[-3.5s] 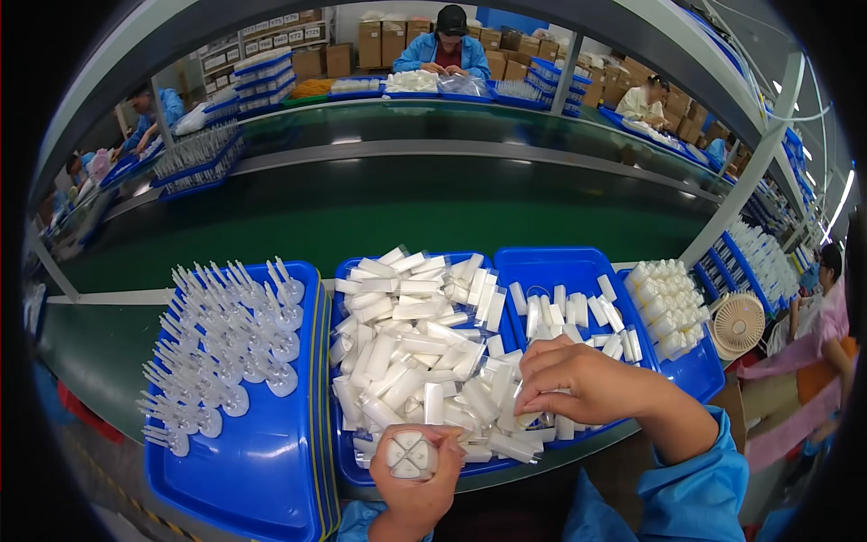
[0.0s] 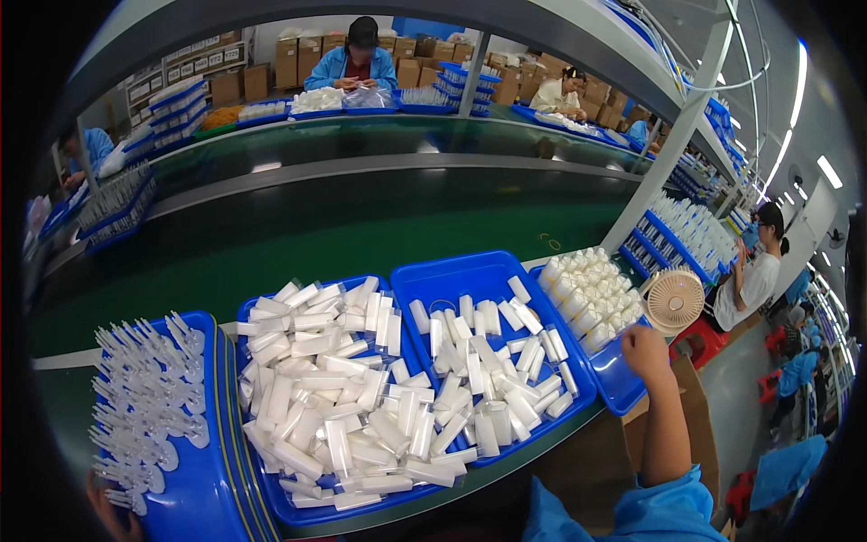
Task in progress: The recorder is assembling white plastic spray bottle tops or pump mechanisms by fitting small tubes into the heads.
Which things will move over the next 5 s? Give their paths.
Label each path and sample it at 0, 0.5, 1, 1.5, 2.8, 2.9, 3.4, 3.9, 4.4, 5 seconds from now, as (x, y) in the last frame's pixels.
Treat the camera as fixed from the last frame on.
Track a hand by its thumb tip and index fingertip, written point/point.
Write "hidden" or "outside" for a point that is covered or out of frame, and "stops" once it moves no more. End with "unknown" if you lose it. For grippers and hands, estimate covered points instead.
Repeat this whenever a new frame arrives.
white pronged plastic base: hidden (121, 492) hidden (437, 529) (447, 525) (439, 522) (428, 525) (449, 515) (447, 520) (453, 524)
white tube in clear sleeve: (527, 317) (515, 309) (536, 312) (475, 432) (466, 521) (459, 519) (442, 496) (472, 501) (470, 510) hidden
white tube in clear sleeve: hidden hidden hidden hidden hidden hidden (488, 326) (485, 450) (481, 460) (478, 501)
right hand: (629, 339)/(629, 338) (517, 325)/(518, 300) (523, 330)/(527, 286) (470, 440)/(465, 380) (469, 521)/(440, 485) (470, 506)/(441, 474) (488, 340)/(476, 305) (475, 441)/(447, 435) (489, 462)/(444, 443) (494, 486)/(479, 479)

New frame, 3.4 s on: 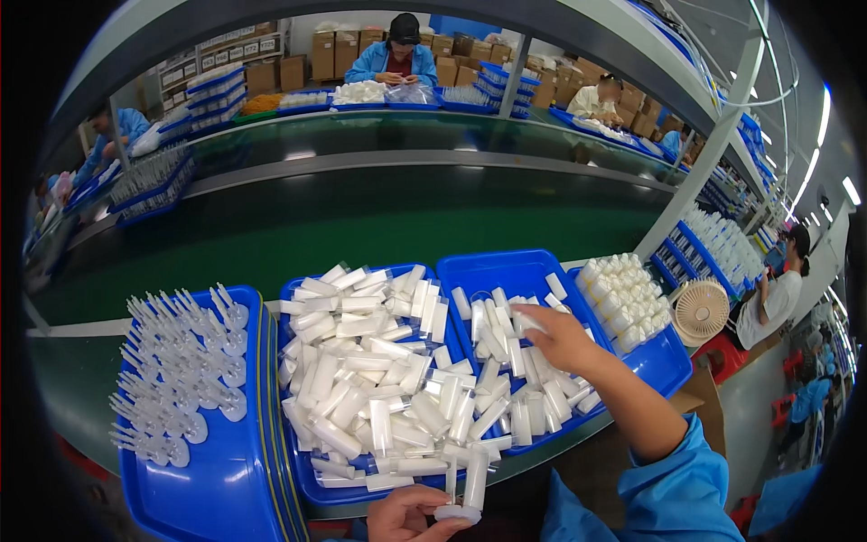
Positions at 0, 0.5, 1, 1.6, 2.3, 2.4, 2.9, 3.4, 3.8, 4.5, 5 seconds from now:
white pronged plastic base: (458, 507) (481, 497) (478, 502) (482, 507) (469, 513) (457, 505) (468, 508) (481, 501) (480, 508) (479, 510) (455, 506)
white tube in clear sleeve: (475, 478) (506, 485) (504, 494) hidden hidden hidden (486, 480) (504, 478) (506, 495) hidden hidden
white tube in clear sleeve: (526, 321) (518, 436) (515, 446) (509, 484) (484, 496) (474, 474) (476, 472) (483, 467) (477, 477) hidden hidden
white tube in clear sleeve: hidden hidden hidden hidden hidden hidden (501, 324) (502, 422) (512, 445) (492, 484) (462, 472)
left hand: (460, 518)/(448, 502) (479, 512)/(479, 505) (473, 514)/(474, 507) (475, 528)/(492, 530) (471, 524)/(461, 506) (463, 514)/(450, 499) (471, 518)/(462, 509) (483, 505)/(480, 502) (474, 519)/(479, 519) (475, 521)/(461, 509) (462, 512)/(448, 504)
right hand: (525, 334)/(516, 300) (508, 428)/(484, 420) (520, 448)/(482, 427) (525, 470)/(512, 462) (487, 503)/(459, 458) (480, 413)/(468, 359) (484, 339)/(484, 316) (487, 375)/(485, 408) (510, 414)/(506, 427) (481, 446)/(459, 444) (496, 318)/(483, 310)

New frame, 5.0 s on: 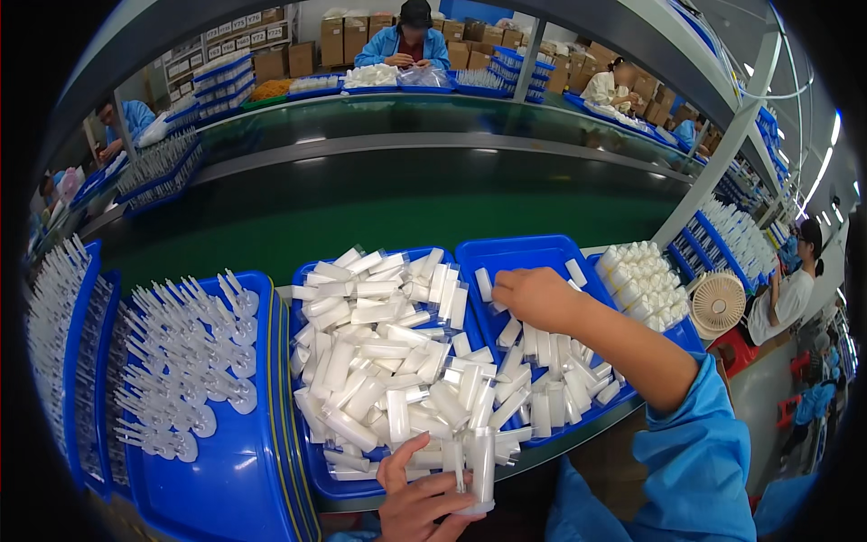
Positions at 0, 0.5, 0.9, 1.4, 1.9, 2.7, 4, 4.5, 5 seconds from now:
white pronged plastic base: (474, 501) (500, 498) (507, 505) (519, 514) (484, 517) (452, 505) (519, 510) (672, 346) (662, 342)
white tube in clear sleeve: (482, 466) (522, 470) (531, 480) hidden hidden hidden hidden hidden hidden
white tube in clear sleeve: (500, 301) (515, 413) (531, 438) (530, 496) hidden hidden hidden hidden hidden
thin yellow rubber band: hidden hidden hidden hidden hidden (503, 448) (514, 502) hidden hidden
left hand: (482, 508)/(468, 500) (506, 507)/(500, 496) (510, 515)/(508, 510) (492, 514)/(481, 492) outside/(511, 521) (505, 501)/(487, 490) outside unknown
right hand: (516, 304)/(503, 296) (517, 400)/(478, 368) (533, 426)/(502, 383) (526, 504)/(494, 469) (555, 325)/(553, 306) (523, 441)/(527, 432) (537, 521)/(528, 498) (653, 349)/(672, 319) (633, 333)/(649, 304)

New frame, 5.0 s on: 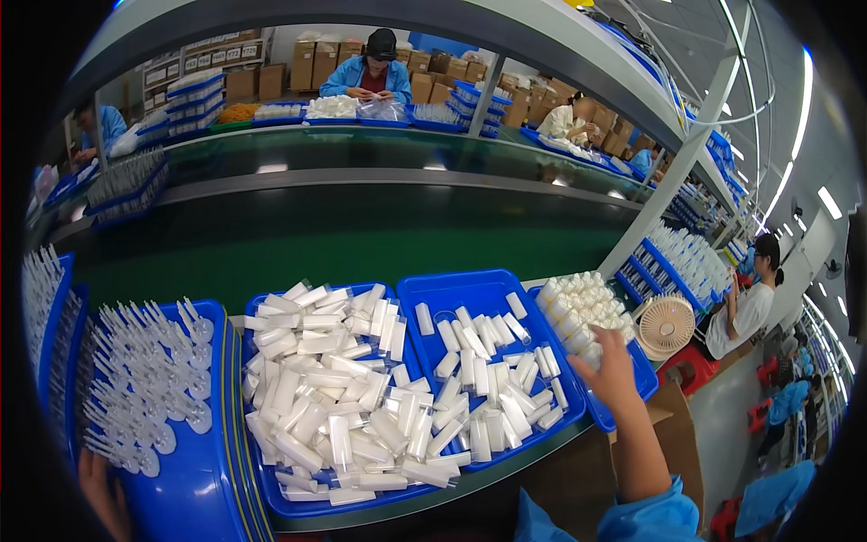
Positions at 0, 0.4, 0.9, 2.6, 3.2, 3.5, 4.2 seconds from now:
white pronged plastic base: hidden (107, 444) hidden (447, 526) (454, 539) (431, 527) (444, 518)
white tube in clear sleeve: (516, 328) (511, 316) (525, 344) (472, 464) (475, 508) (441, 494) (458, 488)
left hand: (118, 481)/(103, 451) (113, 455)/(103, 426) unknown
right hand: (576, 360)/(592, 331) (520, 326)/(515, 307) (526, 350)/(518, 326) (485, 463)/(457, 434) (479, 529)/(473, 515) (459, 471)/(434, 441) (448, 408)/(438, 395)

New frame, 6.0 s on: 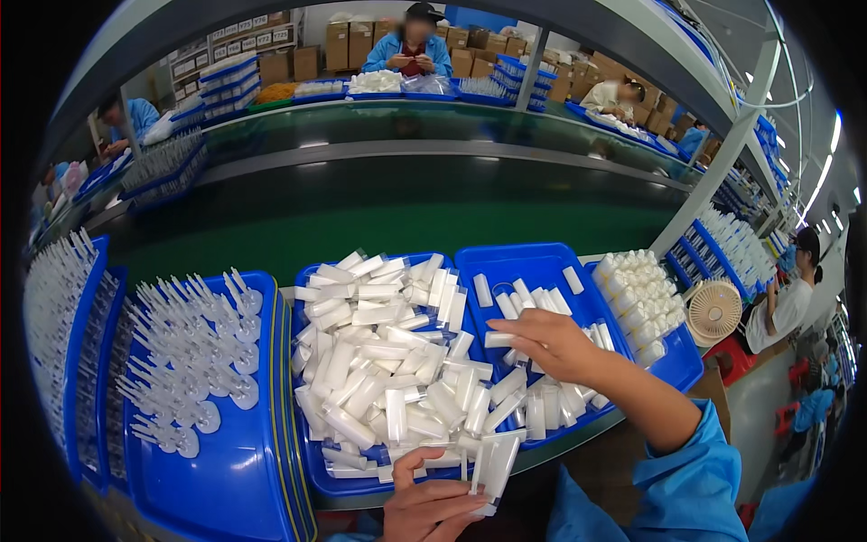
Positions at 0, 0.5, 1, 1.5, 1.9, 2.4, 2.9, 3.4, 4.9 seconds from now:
white pronged plastic base: (484, 501) (496, 493) (505, 499) (483, 503) (492, 510) (504, 507) (500, 510) (517, 521) (468, 496)
white tube in clear sleeve: (507, 340) (520, 414) (528, 470) (494, 474) (507, 479) (524, 482) hidden hidden hidden
white tube in clear sleeve: hidden (511, 308) (511, 308) (511, 308) (513, 309) (522, 421) (527, 443) (540, 486) hidden
left hand: (483, 510)/(478, 503) (492, 499)/(498, 494) (496, 520)/(503, 516) (490, 514)/(475, 502) (501, 529)/(480, 515) (509, 521)/(499, 510) (509, 522)/(498, 513) (518, 536)/(497, 530) (505, 500)/(495, 479)
right hand: (518, 347)/(499, 331) (520, 397)/(504, 392) (532, 462)/(523, 454) (538, 383)/(508, 364) (528, 340)/(515, 321) (513, 414)/(488, 383) (529, 438)/(526, 423) (530, 487)/(524, 478) (578, 348)/(580, 344)

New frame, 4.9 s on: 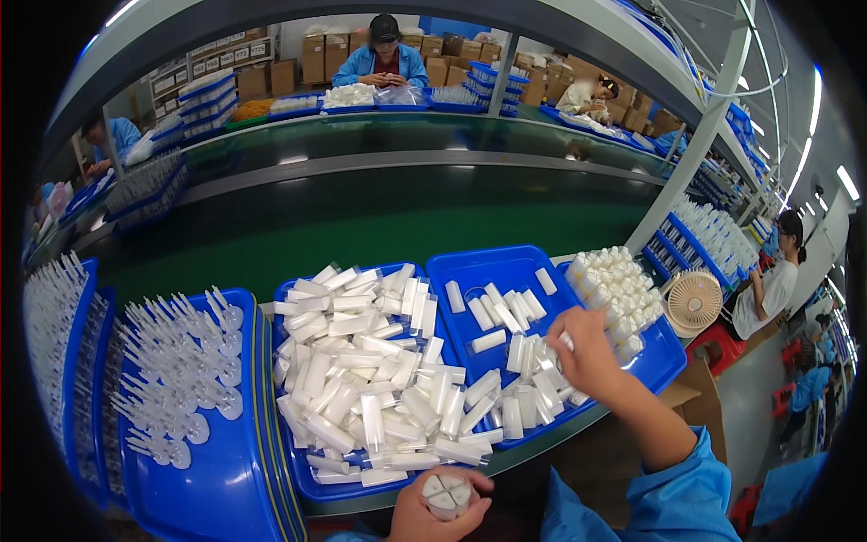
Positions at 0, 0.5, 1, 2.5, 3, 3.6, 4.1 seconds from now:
white pronged plastic base: (447, 495) (441, 541) (449, 490) (648, 348) (646, 348) (645, 338) (645, 338)
white pronged plastic base: hidden hidden hidden hidden hidden (154, 442) (322, 529)
thin yellow rubber band: hidden (504, 490) (483, 519) hidden hidden hidden hidden
left hand: (487, 498)/(475, 478) outside (476, 492)/(405, 416) unknown
right hand: (554, 347)/(554, 343) (512, 457)/(513, 457) outside (652, 336)/(654, 328) (650, 331)/(644, 333) (550, 374)/(548, 345) (548, 360)/(564, 348)

